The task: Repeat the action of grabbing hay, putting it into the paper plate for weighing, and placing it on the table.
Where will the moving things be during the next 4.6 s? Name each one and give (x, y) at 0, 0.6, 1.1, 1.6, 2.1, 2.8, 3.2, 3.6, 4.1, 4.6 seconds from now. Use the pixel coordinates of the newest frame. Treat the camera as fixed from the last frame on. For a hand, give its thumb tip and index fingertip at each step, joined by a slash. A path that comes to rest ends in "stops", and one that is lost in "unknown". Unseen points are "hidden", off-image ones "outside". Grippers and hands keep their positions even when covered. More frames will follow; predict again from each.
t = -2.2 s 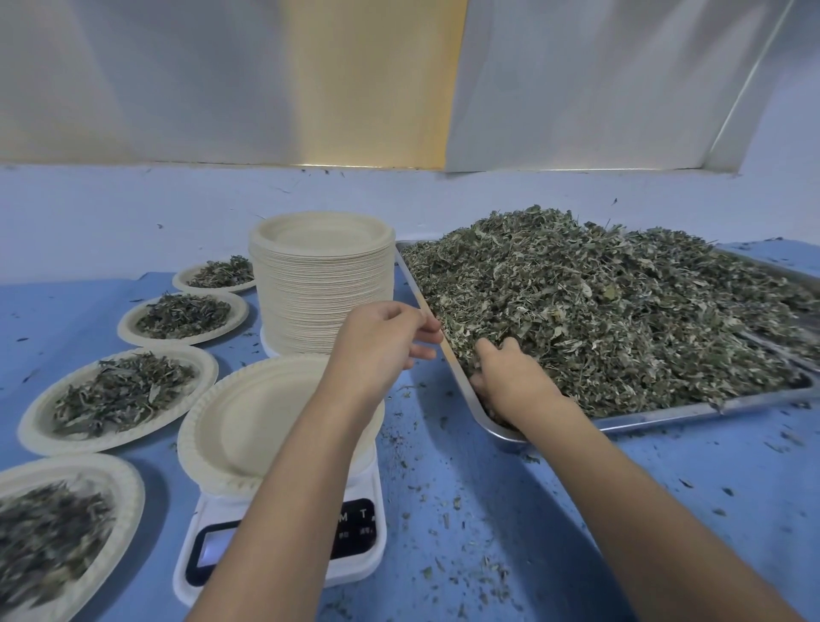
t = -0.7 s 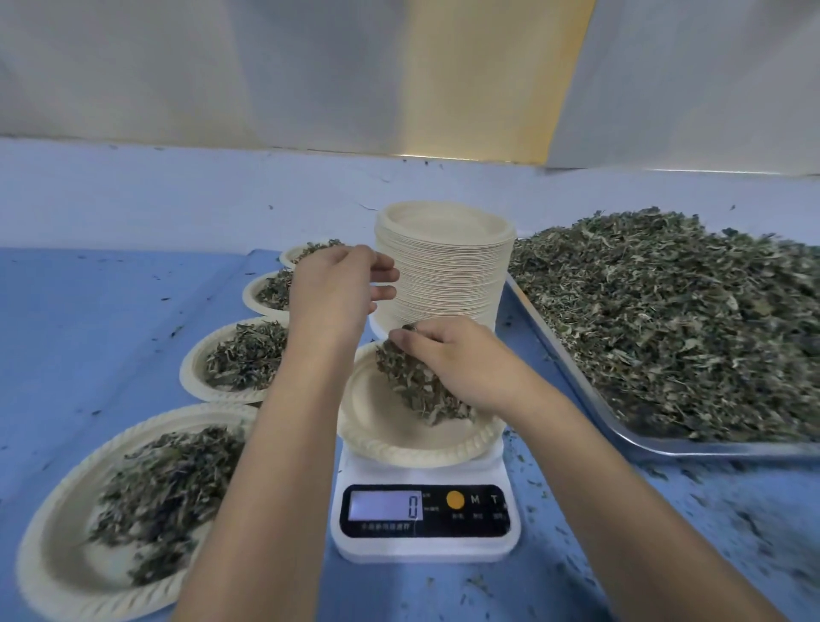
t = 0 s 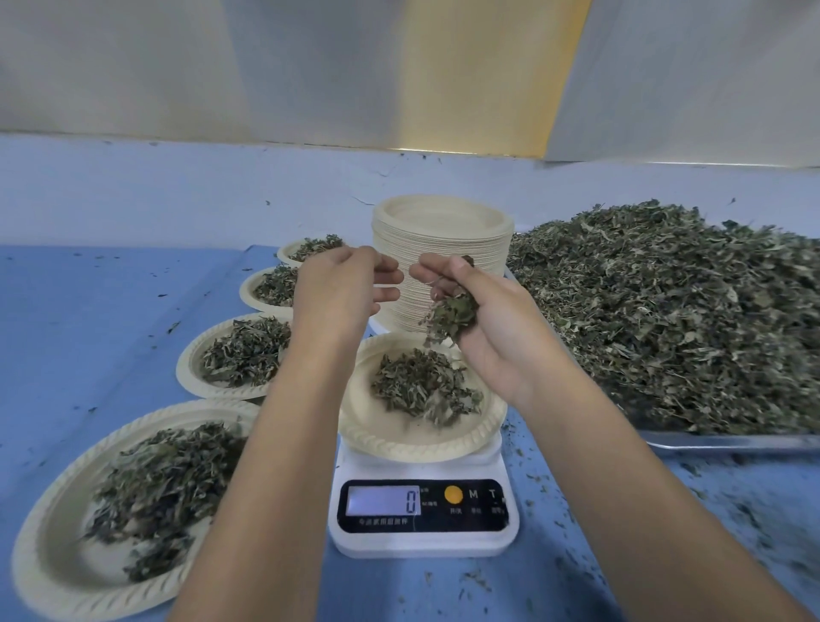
handful of hay: (448, 317) (444, 319) (432, 329) (425, 353) (424, 343) (422, 333) (428, 343) (431, 393) stops
left hand: (370, 256)/(394, 262) (374, 258)/(395, 265) (368, 261)/(391, 266) (358, 259)/(384, 267) (358, 261)/(383, 266) (355, 263)/(384, 269) (355, 264)/(382, 268) (370, 267)/(395, 273) (487, 272)/(514, 285) (548, 279)/(581, 294)
right hand: (447, 261)/(417, 262) (438, 265)/(410, 267) (424, 272)/(392, 283) (404, 290)/(376, 317) (413, 275)/(369, 307) (409, 273)/(370, 284) (408, 281)/(374, 288) (413, 309)/(390, 297) (539, 304)/(518, 309) (563, 350)/(549, 327)

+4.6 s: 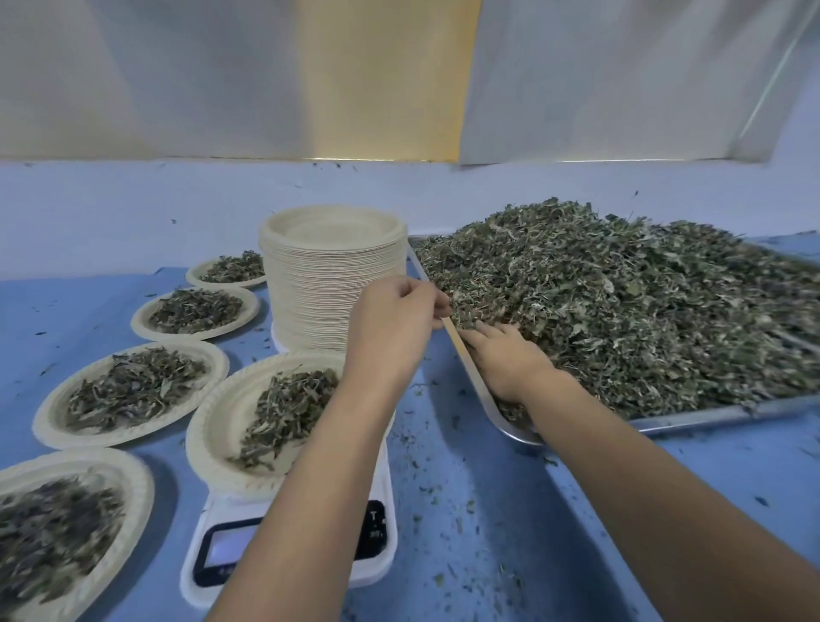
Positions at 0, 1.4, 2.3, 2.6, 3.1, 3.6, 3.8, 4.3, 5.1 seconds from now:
handful of hay: hidden (514, 314) (291, 314) (293, 326) (289, 309) (305, 342) (292, 345) (256, 308) (220, 318)
left hand: (424, 286)/(454, 298) (436, 311)/(455, 319) (250, 246)/(302, 262) (264, 289)/(284, 285) (238, 302)/(255, 288) (216, 304)/(229, 289) (209, 302)/(219, 289) (237, 288)/(262, 281) (226, 289)/(229, 281)
right hand: (472, 351)/(461, 329) (500, 299)/(498, 294) (268, 298)/(249, 280) (265, 328)/(251, 295) (279, 286)/(267, 257) (297, 334)/(270, 321) (279, 336)/(251, 331) (289, 295)/(259, 271) (278, 322)/(276, 316)

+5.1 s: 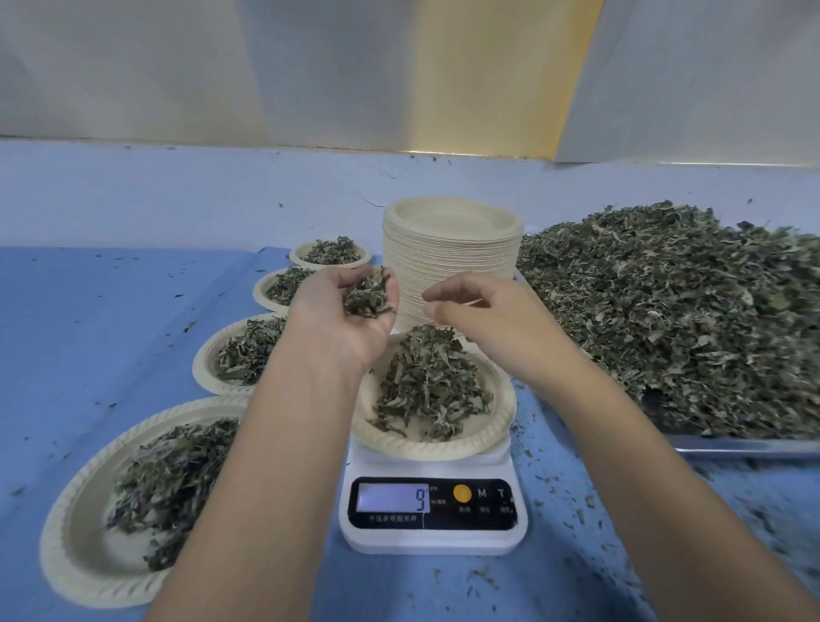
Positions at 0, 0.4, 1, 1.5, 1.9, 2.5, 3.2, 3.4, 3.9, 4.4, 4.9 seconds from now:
handful of hay: (368, 294) (366, 303) (423, 303) (423, 301) (412, 295) (381, 292) (419, 295) (426, 296) (397, 295) (367, 290) (389, 286)
left hand: (374, 268)/(381, 261) (369, 279)/(379, 266) (410, 244)/(438, 250) (409, 269)/(420, 269) (399, 276)/(414, 270) (373, 276)/(389, 272) (418, 271)/(430, 266) (427, 276)/(439, 276) (396, 273)/(407, 261) (362, 268)/(372, 258) (385, 265)/(396, 256)
right hand: (422, 302)/(417, 297) (415, 331)/(410, 318) (423, 291)/(403, 264) (420, 293)/(404, 257) (431, 280)/(422, 255) (421, 300)/(412, 293) (433, 272)/(423, 256) (428, 277)/(419, 256) (449, 265)/(443, 247) (413, 303)/(409, 300) (447, 281)/(430, 273)

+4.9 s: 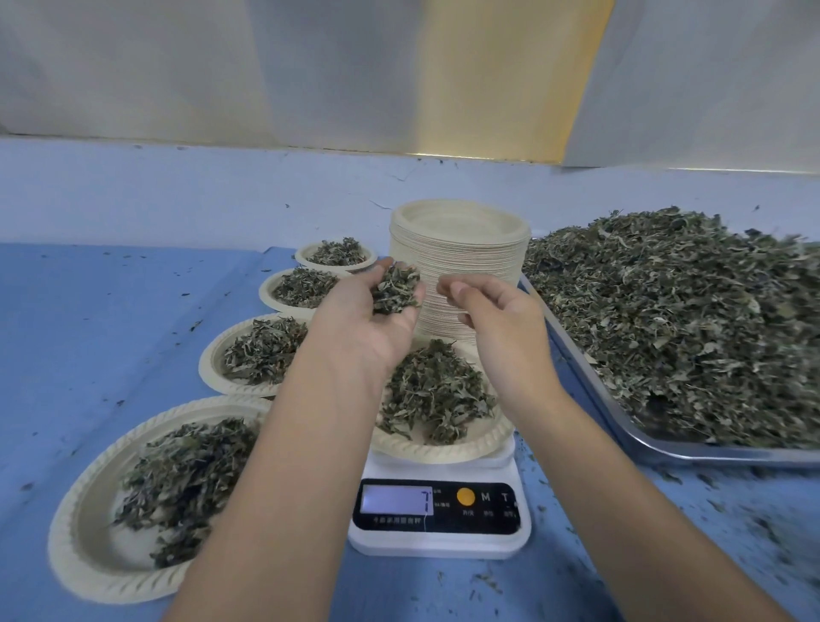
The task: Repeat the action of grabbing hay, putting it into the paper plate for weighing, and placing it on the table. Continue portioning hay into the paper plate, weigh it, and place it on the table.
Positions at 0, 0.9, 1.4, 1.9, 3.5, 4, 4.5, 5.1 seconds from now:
paper plate: (434, 400) (434, 400) (434, 400) (434, 400) (232, 252) (241, 255) (246, 257) (247, 250)
handful of hay: (395, 289) (638, 331) hidden hidden hidden hidden hidden hidden
left hand: (392, 268)/(402, 259) (610, 278)/(631, 300) (570, 290)/(583, 294) (363, 293)/(381, 285) (186, 254)/(186, 265) unknown
right hand: (453, 285)/(437, 276) (663, 318)/(650, 299) (615, 317)/(607, 289) (521, 339)/(506, 316) (282, 268)/(280, 270) (308, 238)/(308, 245) (312, 240)/(305, 241) (318, 248)/(300, 234)

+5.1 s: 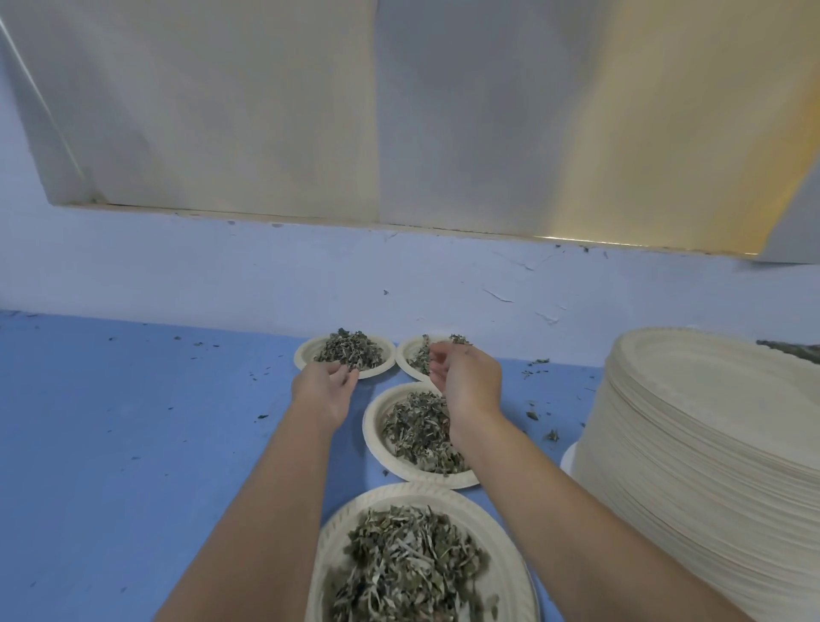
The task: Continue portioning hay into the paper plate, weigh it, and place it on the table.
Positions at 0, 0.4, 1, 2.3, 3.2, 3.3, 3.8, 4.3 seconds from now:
paper plate: (728, 389) (728, 389) (728, 389) (779, 387) outside outside outside outside
left hand: (337, 374)/(334, 368) (345, 369)/(339, 366) (390, 386)/(405, 375) (649, 531)/(709, 500) outside outside outside outside
right hand: (451, 371)/(430, 354) (441, 376)/(418, 361) (447, 389)/(421, 368) outside/(742, 404) outside outside outside outside

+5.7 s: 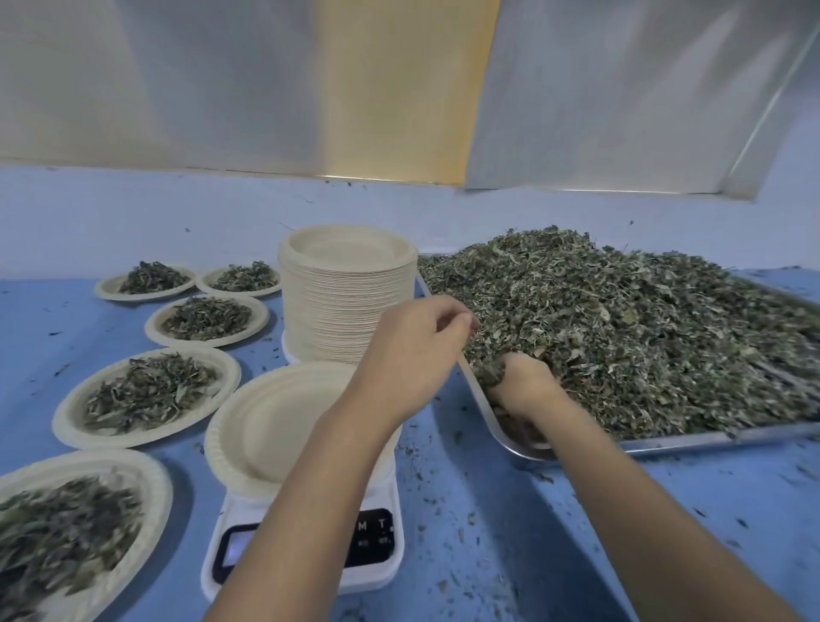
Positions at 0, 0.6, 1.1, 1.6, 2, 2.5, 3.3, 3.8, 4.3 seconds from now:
handful of hay: hidden hidden hidden hidden hidden (495, 353) (321, 386) (291, 343) (320, 309)
left hand: (466, 313)/(485, 327) (452, 302)/(476, 315) (446, 300)/(469, 315) (443, 300)/(465, 316) (445, 304)/(467, 321) (435, 305)/(459, 319) (268, 261)/(296, 270) (272, 261)/(301, 270) (283, 282)/(305, 302)
right hand: (493, 392)/(499, 387) (491, 359)/(510, 338) (491, 342)/(490, 322) (481, 350)/(479, 347) (474, 364)/(475, 362) (486, 362)/(487, 359) (281, 335)/(282, 353) (291, 316)/(281, 347) (328, 286)/(304, 303)

